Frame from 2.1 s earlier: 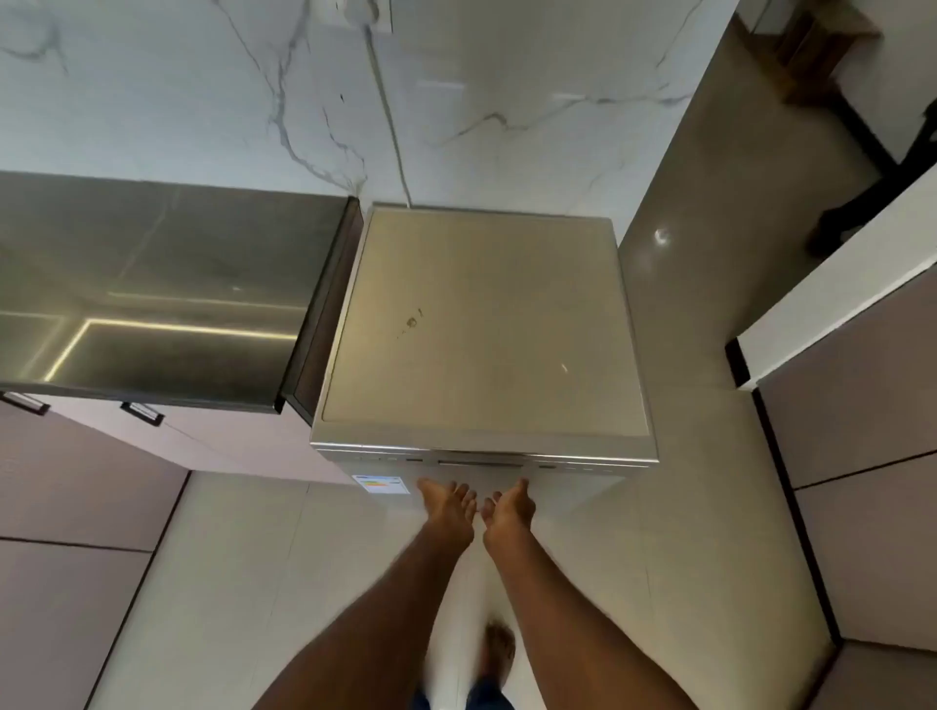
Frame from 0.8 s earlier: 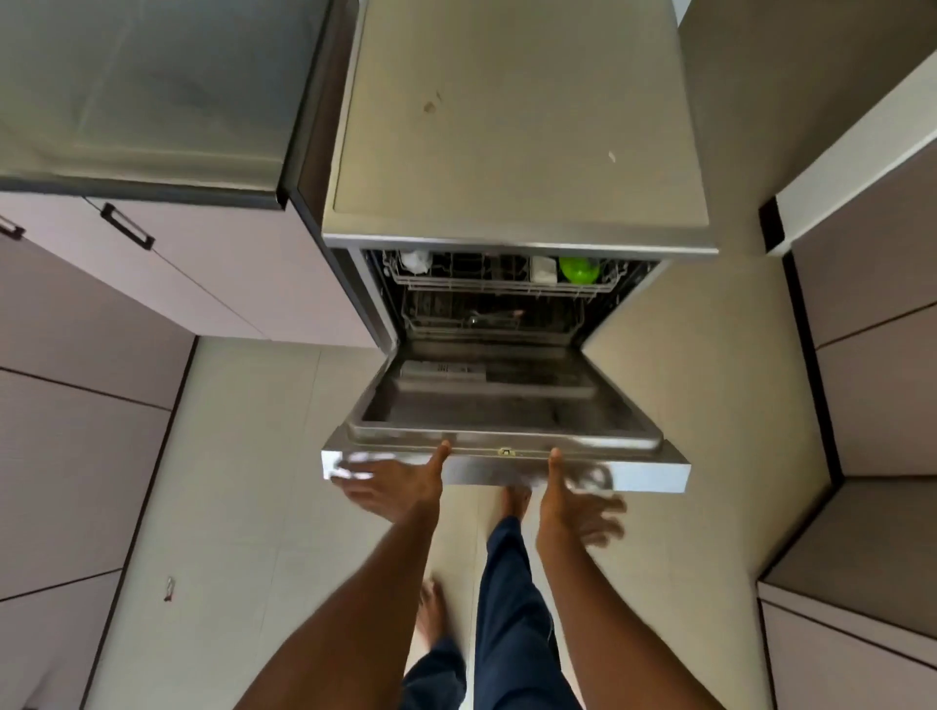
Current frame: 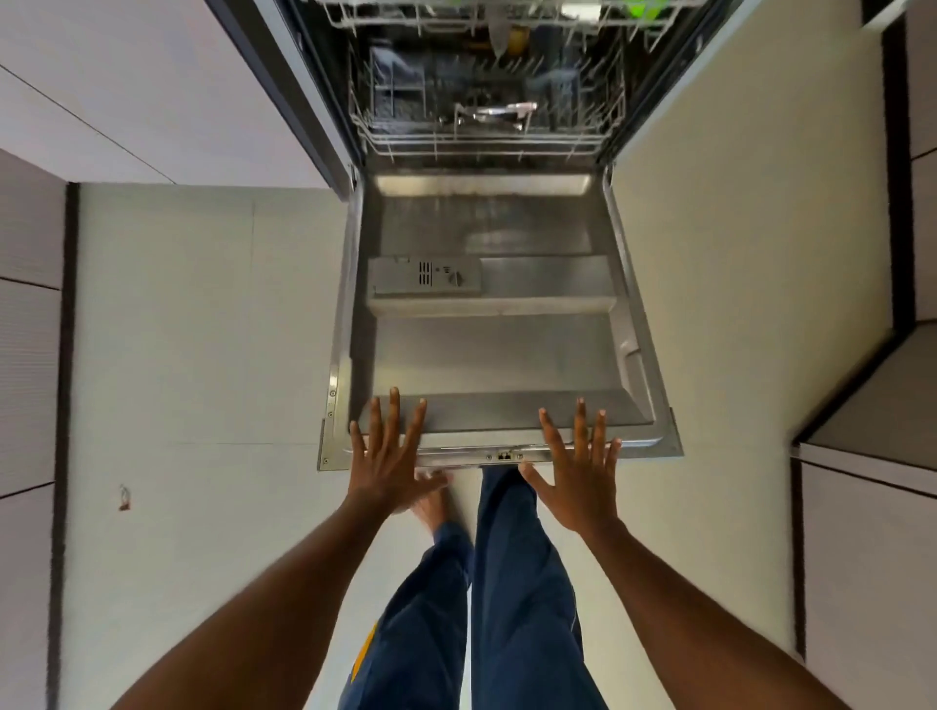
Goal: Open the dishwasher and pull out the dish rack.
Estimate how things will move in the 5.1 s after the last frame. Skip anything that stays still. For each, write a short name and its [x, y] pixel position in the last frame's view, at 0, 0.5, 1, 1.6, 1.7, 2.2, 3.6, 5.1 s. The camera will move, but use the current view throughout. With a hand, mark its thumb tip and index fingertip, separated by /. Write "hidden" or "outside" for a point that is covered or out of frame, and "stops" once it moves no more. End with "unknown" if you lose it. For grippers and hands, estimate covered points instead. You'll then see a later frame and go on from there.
steel dishwasher door: [495, 315] [487, 311] [485, 310] [485, 347] stops
lower wire rack with plates: [488, 95] [488, 95] [488, 95] [488, 95] [488, 95] [487, 99] [490, 269] [492, 239]
upper wire rack with cups: [498, 15] [498, 15] [498, 15] [498, 15] [498, 15] [498, 15] hidden outside
left hand: [453, 477]/[418, 402] [443, 471]/[427, 421] [435, 434]/[423, 405] [451, 187]/[431, 133] [444, 163]/[427, 101] [413, 208]/[413, 152] [417, 426]/[422, 398] [437, 128]/[412, 121]
right hand: [521, 466]/[547, 415] [512, 456]/[526, 420] [521, 438]/[528, 418] [530, 160]/[542, 121] [543, 136]/[558, 105] [558, 178]/[559, 159] [565, 396]/[562, 396] [577, 107]/[597, 124]

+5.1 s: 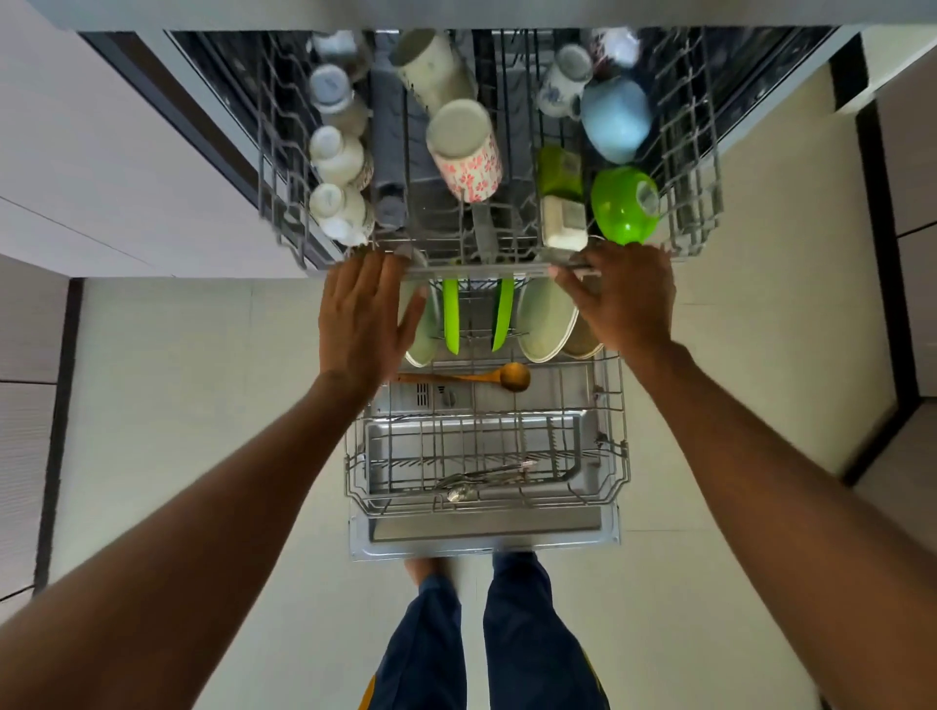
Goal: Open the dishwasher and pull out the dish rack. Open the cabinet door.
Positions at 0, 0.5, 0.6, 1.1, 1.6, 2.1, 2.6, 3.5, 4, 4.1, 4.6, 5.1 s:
upper wire rack with cups: [486, 146] [486, 197] [488, 202] [486, 302] [492, 334] [484, 358] stops
left hand: [420, 284]/[397, 271] [409, 364]/[398, 367] [407, 389]/[397, 387] [411, 529]/[405, 519] [410, 566]/[409, 550] [379, 541]/[371, 470] outside unknown
right hand: [557, 260]/[578, 265] [554, 360]/[577, 357] [556, 383]/[578, 377] [579, 520]/[580, 505] [563, 554]/[580, 534] [574, 498]/[613, 453] [388, 229]/outside unknown

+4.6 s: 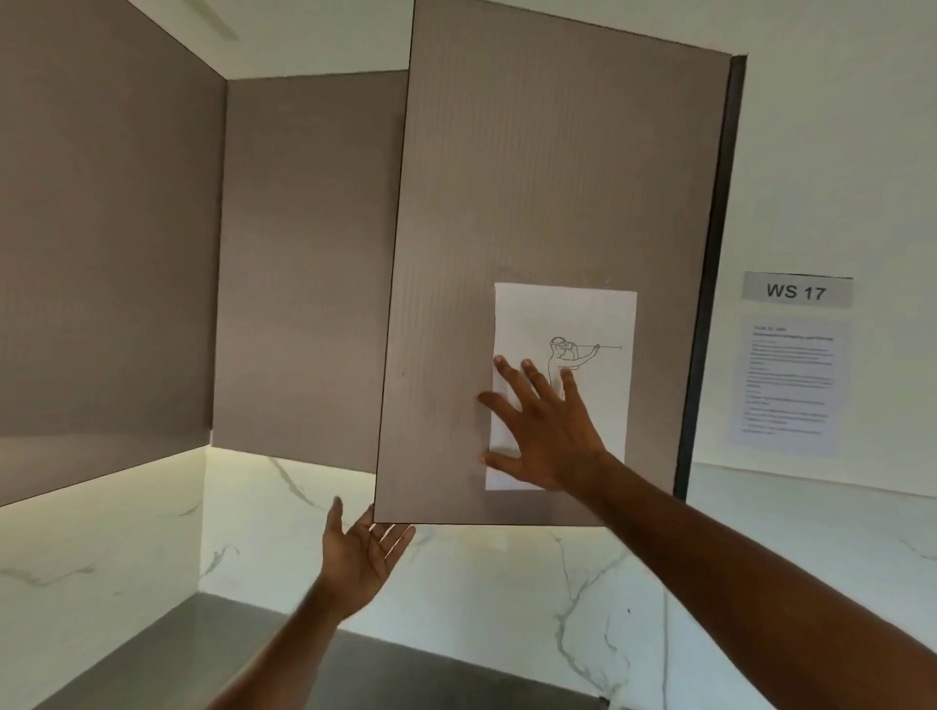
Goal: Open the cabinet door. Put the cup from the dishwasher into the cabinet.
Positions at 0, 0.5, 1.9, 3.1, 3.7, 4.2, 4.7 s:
cabinet door with paper drawing: [549, 271] [711, 261] hidden hidden [918, 280] stops
red floral mug: hidden hidden hidden hidden outside [554, 441] [542, 222]
cream lattice-patterned mug: outside outside outside outside outside [476, 417] [473, 234]
left hand: [348, 496]/[394, 504] [684, 384]/[728, 397] unknown
right hand: [477, 454]/[486, 393] [638, 370]/[701, 250] unknown

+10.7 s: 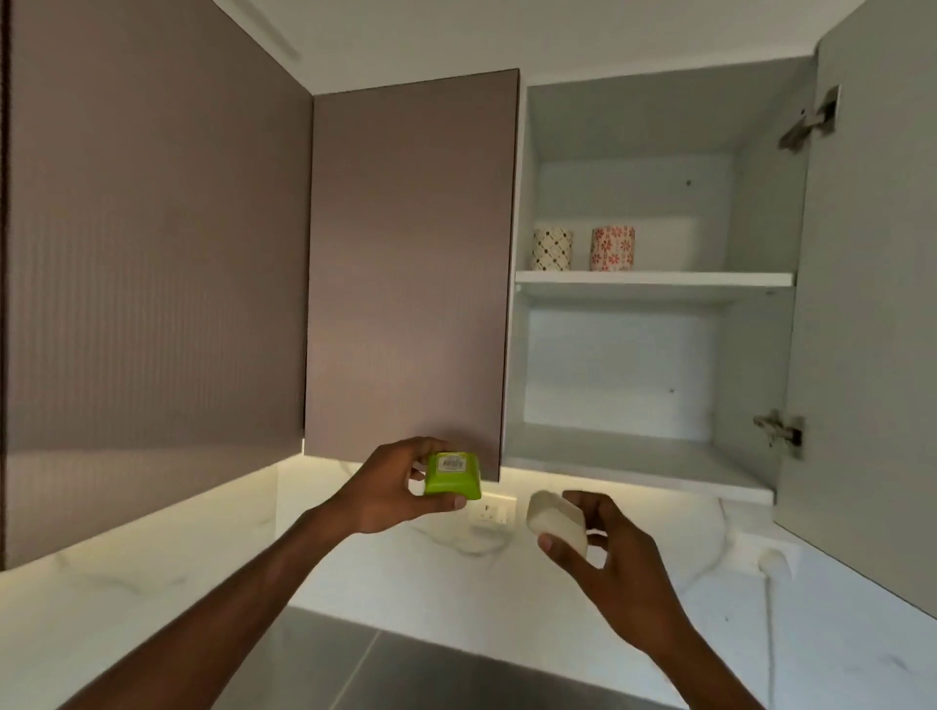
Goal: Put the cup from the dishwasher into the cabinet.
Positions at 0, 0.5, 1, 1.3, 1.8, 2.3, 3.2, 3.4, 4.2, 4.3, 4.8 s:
small green square dish: [452, 474] [501, 396] [526, 414] [492, 434] [525, 445] [607, 428] outside hidden hidden hidden hidden
small white square dish: [556, 521] [545, 386] [570, 407] [538, 427] [558, 429] [648, 424] hidden hidden hidden hidden hidden
left hand: [462, 498]/[457, 450] [507, 413]/[511, 382] [533, 429]/[544, 413] [501, 448]/[510, 436] [540, 452]/[548, 448] [631, 448]/[638, 422] unknown
right hand: [538, 537]/[556, 501] [548, 408]/[565, 379] [573, 433]/[574, 411] [541, 450]/[543, 436] [559, 448]/[570, 445] [644, 452]/[657, 440] unknown

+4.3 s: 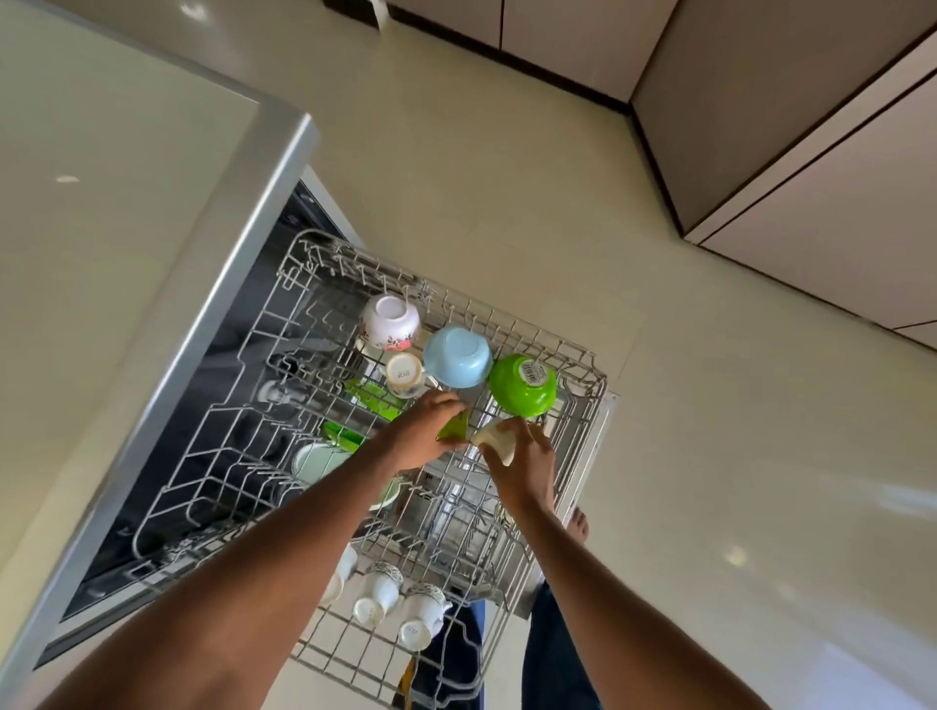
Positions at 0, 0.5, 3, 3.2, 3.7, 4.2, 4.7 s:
small green square dish: [454, 425] [453, 421] hidden hidden hidden hidden [376, 706]
small white square dish: [496, 441] [492, 443] hidden hidden hidden hidden outside
left hand: [464, 445]/[467, 401] [434, 467]/[453, 422] unknown
right hand: [479, 450]/[497, 433] [494, 478]/[494, 448] unknown

